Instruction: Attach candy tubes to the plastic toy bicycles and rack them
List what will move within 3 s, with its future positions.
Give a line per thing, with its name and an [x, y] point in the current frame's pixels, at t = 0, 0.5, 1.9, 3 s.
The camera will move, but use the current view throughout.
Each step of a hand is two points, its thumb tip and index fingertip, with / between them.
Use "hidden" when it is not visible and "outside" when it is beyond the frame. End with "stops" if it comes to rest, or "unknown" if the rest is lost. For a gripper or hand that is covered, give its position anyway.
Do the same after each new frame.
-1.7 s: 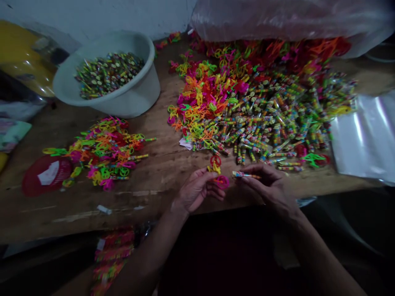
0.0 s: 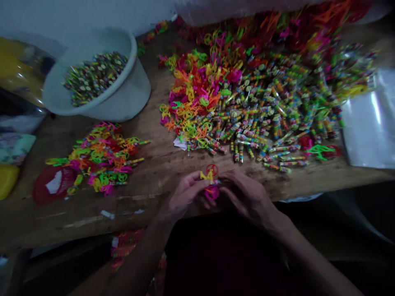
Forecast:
yellow toy bicycle with red and pink wheels: [211, 182] [137, 156] stops
striped candy tube: [218, 182] [143, 164] stops
orange toy bicycle with green wheels: hidden hidden [216, 163] [223, 178]
striped candy tube: hidden hidden [225, 165] [229, 176]
left hand: [210, 180]/[211, 183] [189, 154]/[191, 150] [220, 164]/[218, 163] [223, 176]/[231, 173]
right hand: [227, 190]/[220, 177] [225, 171]/[218, 165] [222, 170]/[216, 164] [235, 177]/[229, 176]

